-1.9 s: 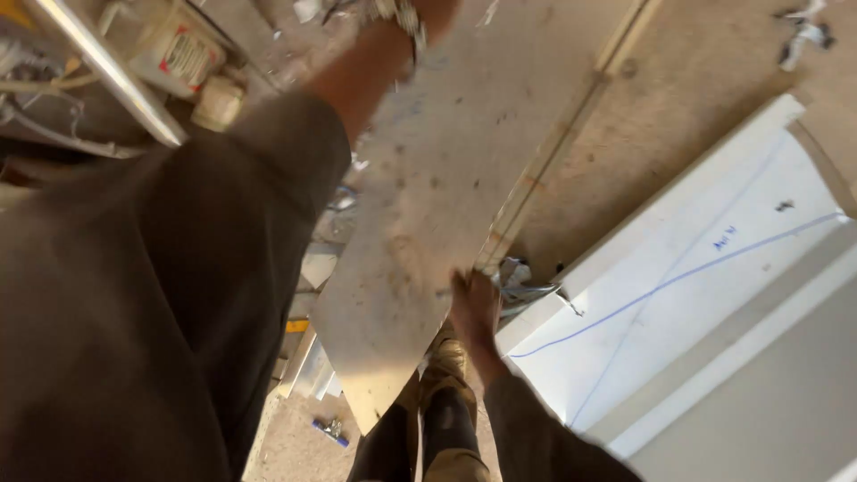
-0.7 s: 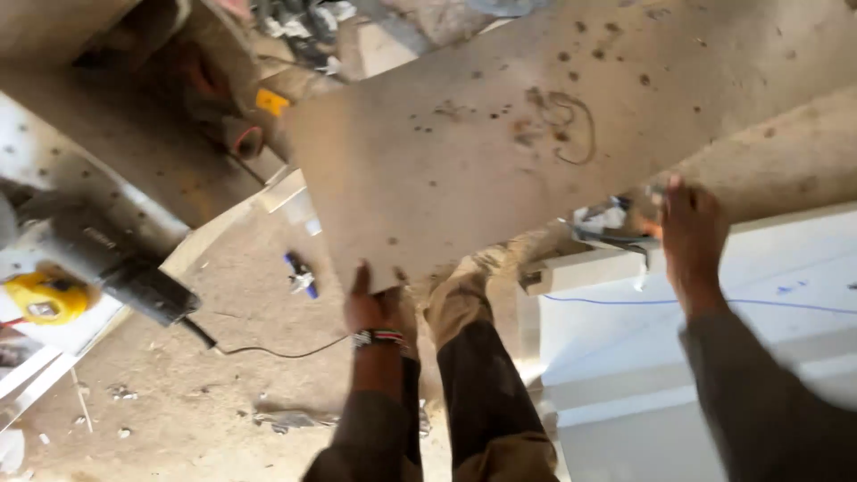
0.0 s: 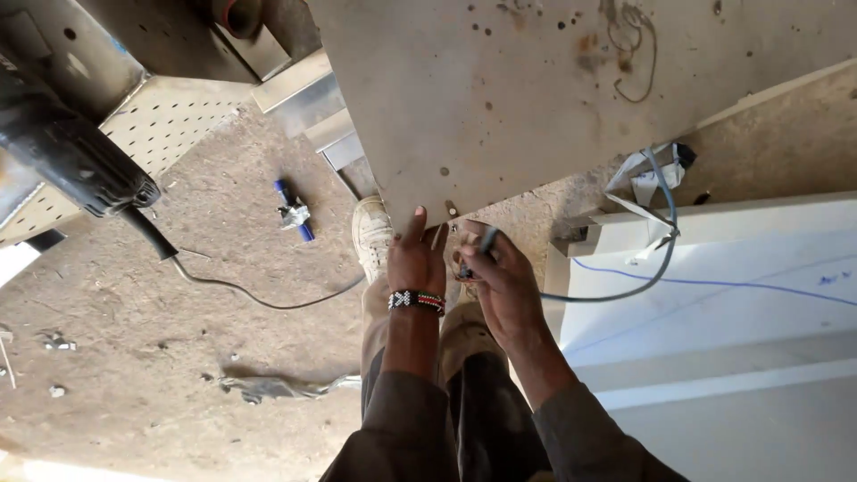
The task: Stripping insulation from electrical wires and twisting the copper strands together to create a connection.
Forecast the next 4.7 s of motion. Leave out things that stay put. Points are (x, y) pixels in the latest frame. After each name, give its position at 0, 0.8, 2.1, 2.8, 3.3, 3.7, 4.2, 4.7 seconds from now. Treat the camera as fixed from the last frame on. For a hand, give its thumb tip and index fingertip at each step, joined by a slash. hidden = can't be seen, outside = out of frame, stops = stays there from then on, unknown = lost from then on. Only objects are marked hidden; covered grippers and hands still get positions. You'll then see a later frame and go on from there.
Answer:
blue cable with bare copper end: (643, 287) (595, 285) (514, 279) (524, 298) (520, 298) (512, 295) stops
left hand: (434, 222)/(427, 218) (427, 205)/(428, 222) (435, 230)/(436, 230) (428, 245)/(425, 228) (398, 219)/(407, 212) stops
right hand: (464, 246)/(466, 220) (451, 244)/(453, 226) (433, 235)/(429, 242) (437, 241)/(431, 233) (436, 234)/(436, 222) (428, 227)/(428, 218) stops

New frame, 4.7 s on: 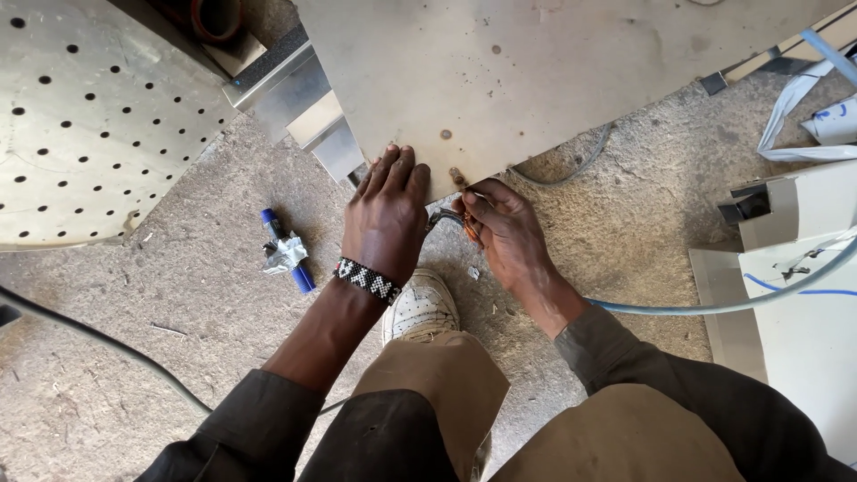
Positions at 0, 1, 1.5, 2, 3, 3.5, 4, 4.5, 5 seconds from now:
left hand: (411, 193)/(425, 173) (459, 189)/(459, 187) (457, 187)/(458, 187) (461, 180)/(462, 186) (464, 186)/(461, 187) (448, 182)/(441, 178) (457, 194)/(449, 196) (463, 190)/(445, 207) (463, 185)/(447, 201)
right hand: (465, 198)/(465, 186) (454, 195)/(464, 189) (460, 196)/(464, 186) (452, 196)/(462, 190) (475, 182)/(471, 189) (470, 184)/(470, 186) (473, 212)/(480, 194) (452, 205)/(451, 199) (452, 201)/(450, 201)

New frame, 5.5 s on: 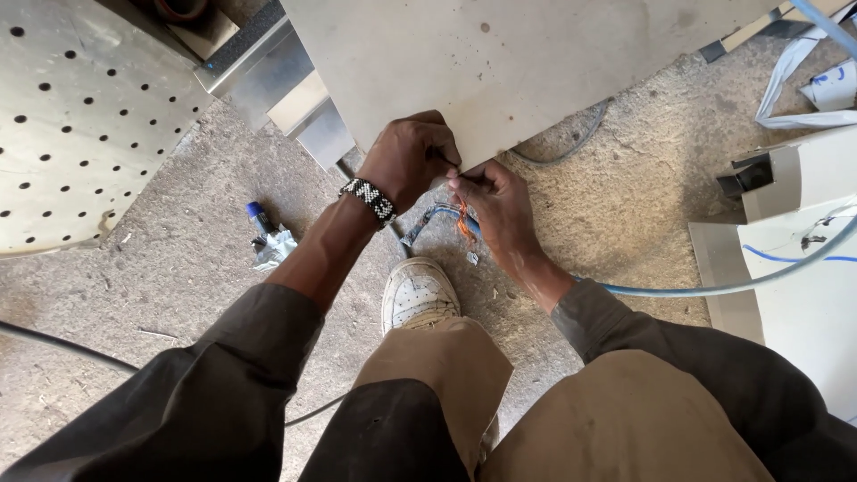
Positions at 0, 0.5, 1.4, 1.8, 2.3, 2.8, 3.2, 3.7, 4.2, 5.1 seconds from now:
left hand: (452, 170)/(454, 165) (451, 173)/(454, 163) (458, 164)/(451, 162) (460, 170)/(452, 168) (459, 168)/(459, 160) (461, 160)/(454, 163) (462, 162)/(455, 162) (459, 189)/(437, 177) (455, 172)/(443, 190) (451, 179)/(447, 183)

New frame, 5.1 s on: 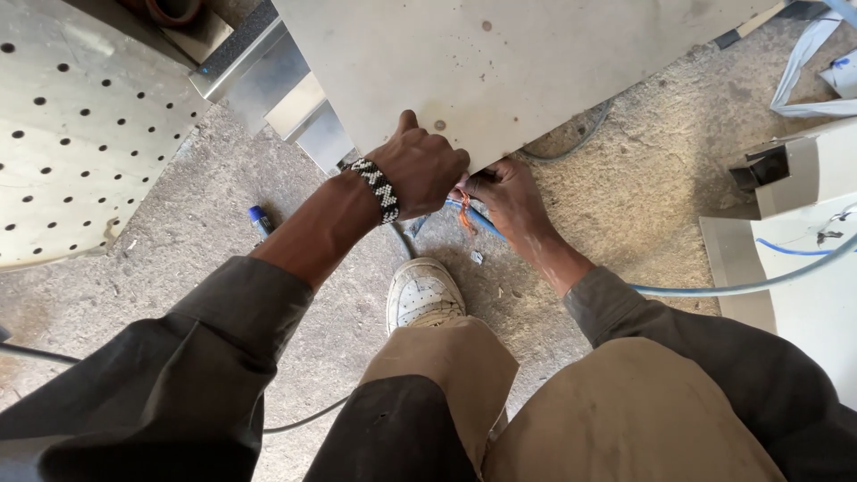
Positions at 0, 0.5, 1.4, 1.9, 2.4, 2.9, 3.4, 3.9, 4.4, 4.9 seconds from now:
blue cable with bare copper end: (669, 292) (614, 290) (628, 305) (627, 308) (620, 315) (629, 307) (603, 355) (626, 322) (633, 320) (635, 329)
left hand: (450, 180)/(447, 183) (449, 174)/(437, 183) (462, 192)/(461, 192) (455, 188)/(462, 193) (458, 184)/(468, 187) (464, 205)/(471, 199) (511, 289)/(521, 270) (445, 172)/(448, 148) (468, 172)/(476, 147) (466, 223)/(424, 175)
right hand: (450, 180)/(448, 171) (488, 168)/(482, 156) (447, 170)/(449, 165) (455, 179)/(449, 174) (443, 179)/(447, 168) (489, 187)/(450, 163) (475, 159)/(447, 150) (443, 163)/(436, 141) (467, 113)/(460, 115) (476, 120)/(467, 122)

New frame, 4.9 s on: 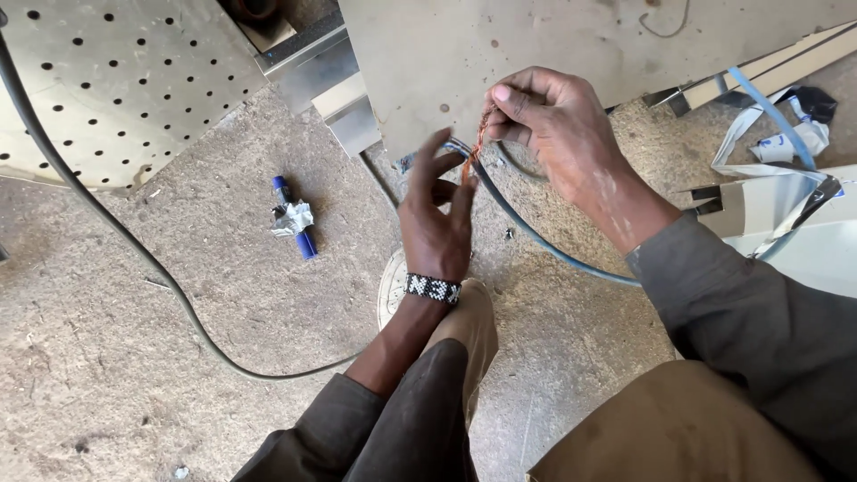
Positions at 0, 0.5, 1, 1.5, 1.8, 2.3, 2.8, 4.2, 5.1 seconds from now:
blue cable with bare copper end: (596, 272) (598, 288) (597, 303) (589, 296) (594, 301) (583, 302) (587, 321) (616, 330) (622, 318)
left hand: (473, 182)/(449, 134) (494, 181)/(492, 193) (483, 199)/(482, 219) (496, 183)/(492, 190) (484, 178)/(496, 192) (466, 177)/(463, 184) (460, 174)/(467, 174) (495, 179)/(503, 173) (494, 166)/(493, 170)
right hand: (495, 96)/(488, 100) (495, 175)/(471, 126) (492, 159)/(498, 158) (500, 151)/(510, 147) (496, 154)/(501, 148) (477, 189)/(464, 172) (477, 189)/(498, 176) (508, 185)/(513, 184) (506, 182)/(515, 160)

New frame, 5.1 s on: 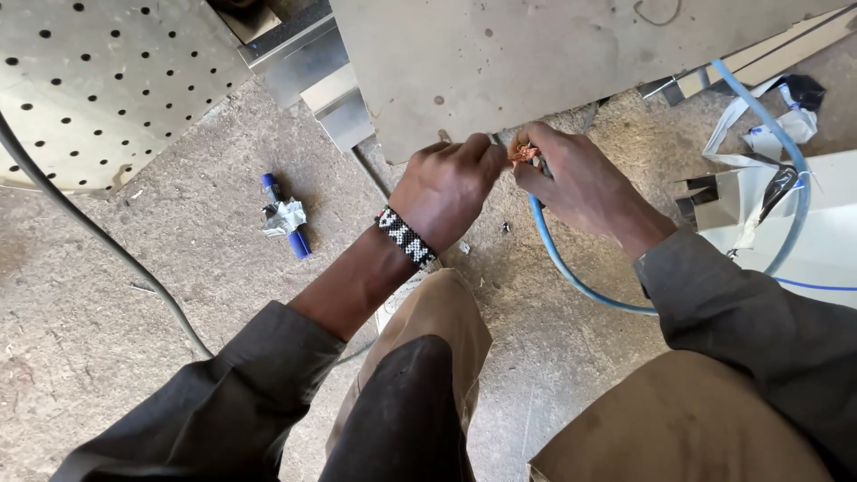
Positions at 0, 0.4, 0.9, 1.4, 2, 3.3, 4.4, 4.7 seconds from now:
blue cable with bare copper end: (629, 308) (629, 296) (628, 302) (625, 317) (589, 291) (530, 249) (515, 238) (517, 232)
left hand: (496, 158)/(495, 161) (485, 142)/(495, 170) (505, 155)/(507, 171) (463, 162)/(454, 146) (464, 178)/(464, 175) (403, 143)/(426, 104) (404, 141)/(430, 98) (406, 143)/(427, 122)
right hand: (508, 174)/(516, 151) (528, 159)/(532, 131) (520, 168)/(519, 146) (540, 184)/(538, 176) (487, 190)/(472, 181) (466, 142)/(461, 136) (454, 139)/(451, 127) (448, 136)/(447, 126)

